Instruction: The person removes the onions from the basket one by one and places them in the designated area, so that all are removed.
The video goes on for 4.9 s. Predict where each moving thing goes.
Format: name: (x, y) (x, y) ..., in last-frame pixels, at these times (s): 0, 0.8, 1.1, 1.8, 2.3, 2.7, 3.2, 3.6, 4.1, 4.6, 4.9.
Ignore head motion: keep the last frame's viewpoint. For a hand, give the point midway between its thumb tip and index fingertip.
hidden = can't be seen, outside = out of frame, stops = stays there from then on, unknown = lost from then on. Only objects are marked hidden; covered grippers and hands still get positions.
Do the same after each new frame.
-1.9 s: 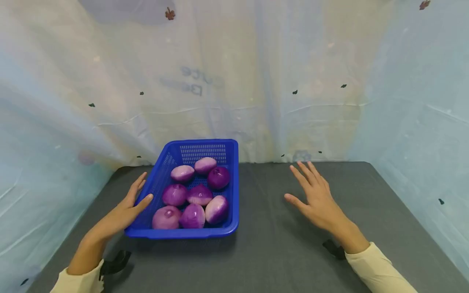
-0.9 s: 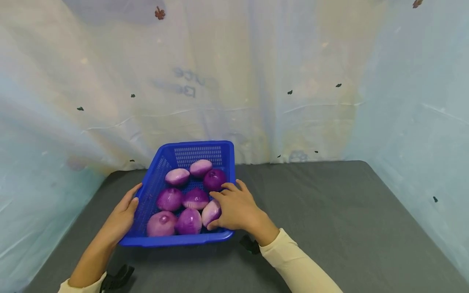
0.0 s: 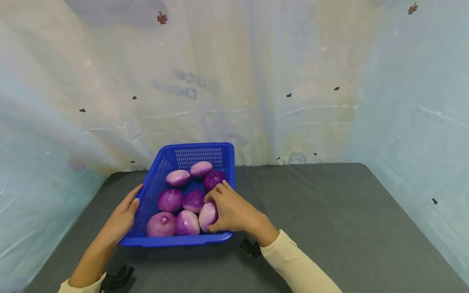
purple onion: (210, 216) (210, 219) (208, 221) (214, 194) (230, 190) (234, 188) (247, 173) (254, 172) (263, 174) (264, 178) (265, 180)
right hand: (203, 216) (200, 217) (203, 222) (208, 197) (221, 190) (227, 186) (241, 173) (249, 171) (259, 174) unknown

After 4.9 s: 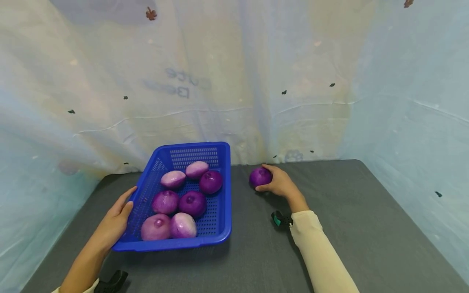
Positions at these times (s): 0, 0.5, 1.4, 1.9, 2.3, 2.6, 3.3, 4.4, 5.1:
purple onion: (211, 182) (211, 182) (211, 182) (211, 182) (211, 182) (210, 182) (208, 187) (201, 182) (199, 177)
right hand: (257, 177) (258, 176) (259, 175) (241, 170) (216, 175) (203, 182) (202, 188) (195, 183) (193, 176)

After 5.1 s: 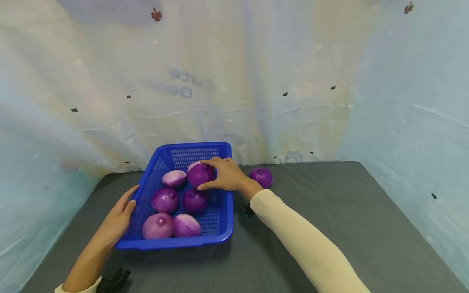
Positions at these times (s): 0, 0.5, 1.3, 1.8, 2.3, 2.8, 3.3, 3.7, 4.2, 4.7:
purple onion: (201, 177) (215, 174) (244, 186) (241, 189) (236, 182) (249, 173) (285, 161) (291, 161) (290, 165) (289, 169)
right hand: (196, 176) (210, 174) (240, 186) (235, 187) (233, 182) (246, 172) (281, 161) (287, 160) (287, 164) (286, 168)

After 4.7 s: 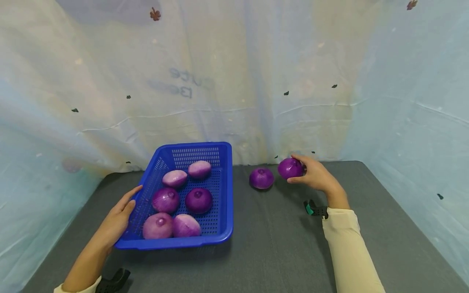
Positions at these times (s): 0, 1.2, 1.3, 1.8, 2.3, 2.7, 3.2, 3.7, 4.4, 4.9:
right hand: (288, 168) (287, 174) (287, 175) (287, 175) (287, 175) (287, 175) (289, 169) (280, 165) (231, 176) (195, 195)

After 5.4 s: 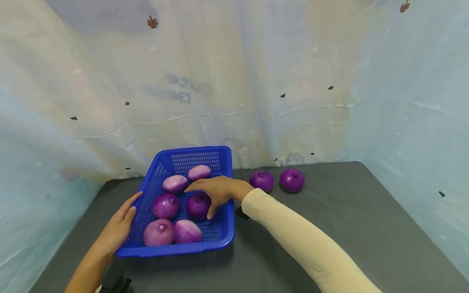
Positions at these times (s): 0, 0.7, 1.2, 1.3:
purple onion: (199, 205) (199, 205) (196, 193) (195, 190)
right hand: (191, 207) (193, 208) (189, 195) (190, 194)

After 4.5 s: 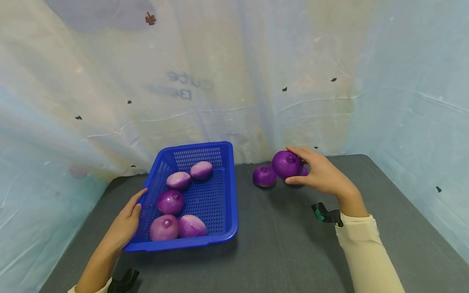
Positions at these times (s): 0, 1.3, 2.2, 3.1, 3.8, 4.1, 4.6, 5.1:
purple onion: (287, 164) (318, 159) (319, 165) (325, 169) stops
right hand: (283, 165) (317, 159) (315, 163) (323, 168) (321, 169) (324, 168) (313, 158) (281, 159)

